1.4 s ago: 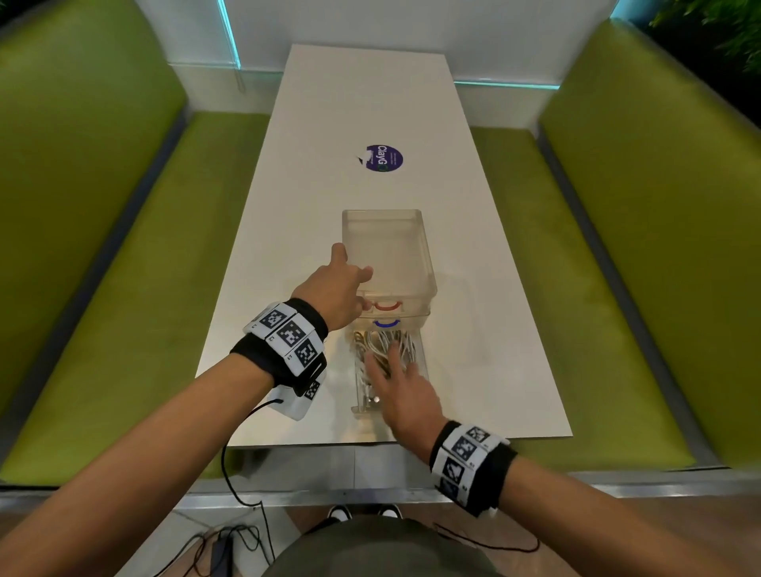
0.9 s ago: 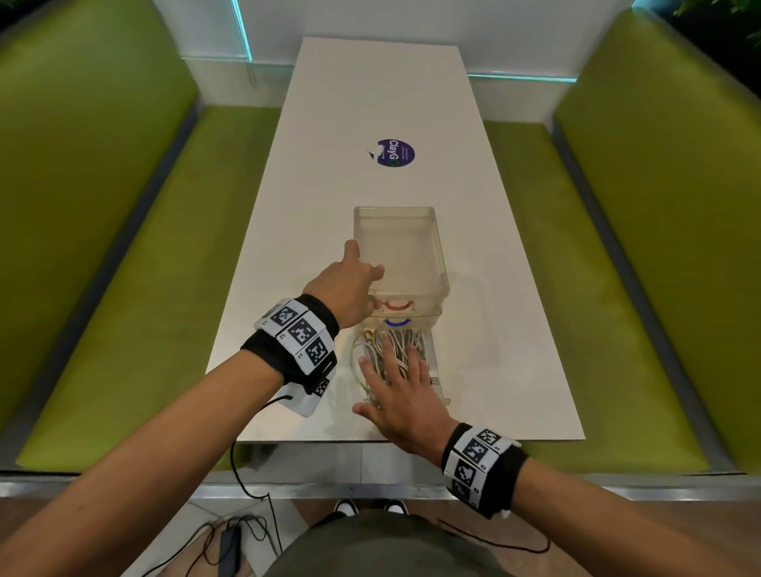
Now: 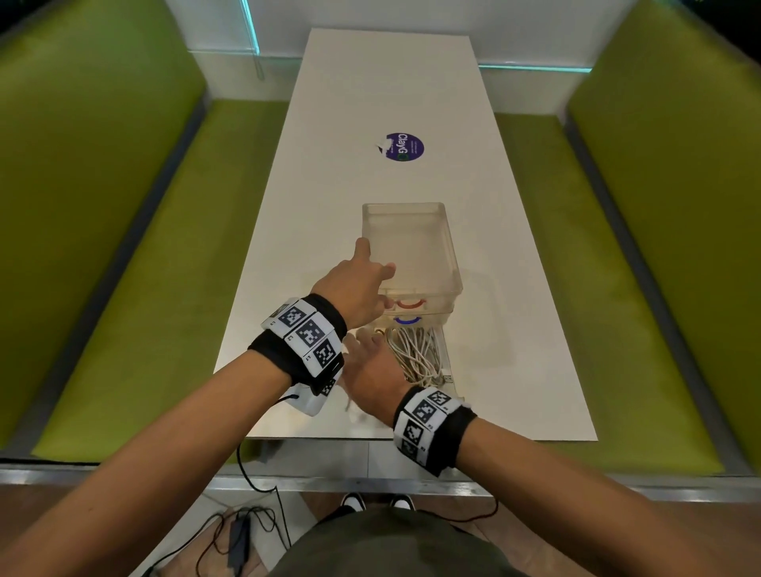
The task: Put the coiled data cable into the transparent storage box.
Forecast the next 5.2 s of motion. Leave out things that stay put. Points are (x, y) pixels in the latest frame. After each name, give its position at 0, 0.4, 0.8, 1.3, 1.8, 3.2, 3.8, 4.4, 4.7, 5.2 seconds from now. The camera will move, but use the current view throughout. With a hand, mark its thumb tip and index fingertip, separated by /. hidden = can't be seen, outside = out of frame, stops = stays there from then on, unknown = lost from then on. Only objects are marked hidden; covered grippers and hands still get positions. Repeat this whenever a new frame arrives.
clear drawer with yellow handle: (413, 366) (413, 366) (413, 366) (413, 366) (413, 370) (410, 353) (404, 340) (404, 334) (405, 331) (409, 326)
coiled white data cables: (410, 355) (403, 365) (403, 360) (401, 360) (409, 356) (407, 346) (399, 340) (394, 333) (399, 331) hidden
left hand: (388, 300)/(389, 272) (390, 301)/(390, 270) (390, 300)/(391, 268) (390, 301)/(390, 269) (392, 301)/(391, 267) (396, 298)/(395, 264) (395, 298)/(396, 265) (392, 298)/(396, 263) (394, 299)/(396, 266) (383, 306)/(393, 253)
right hand: (345, 388)/(352, 375) (404, 370)/(404, 359) (398, 390)/(397, 374) (406, 390)/(409, 379) (400, 426)/(398, 372) (435, 385)/(408, 363) (427, 383)/(420, 368) (427, 355)/(414, 351) (427, 374)/(417, 366) (430, 340)/(408, 334)

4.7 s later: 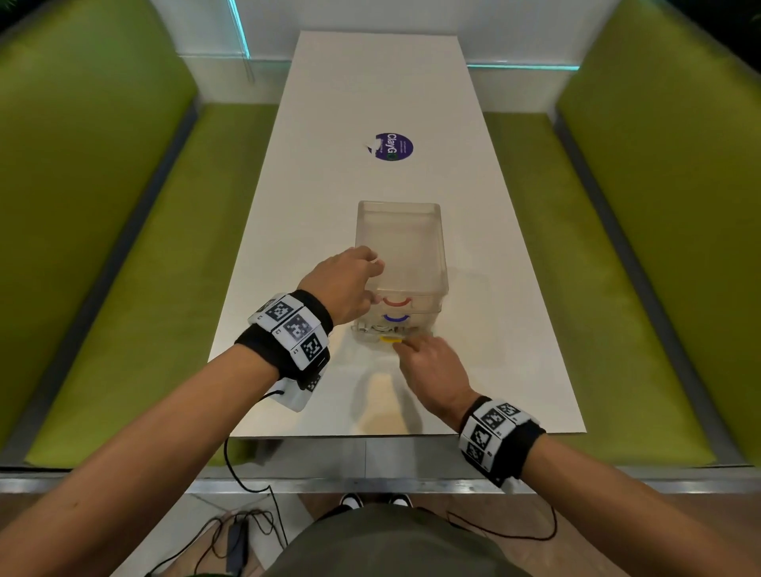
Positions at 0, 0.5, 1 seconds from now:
transparent storage box with drawers: (402, 257) (399, 254) (379, 258)
clear drawer with yellow handle: (394, 328) (395, 322) (364, 316)
left hand: (380, 295)/(382, 263) (369, 303)/(378, 251) (332, 467)/(326, 476)
right hand: (416, 370)/(405, 363) (416, 336)/(395, 331) (410, 284)/(404, 270)

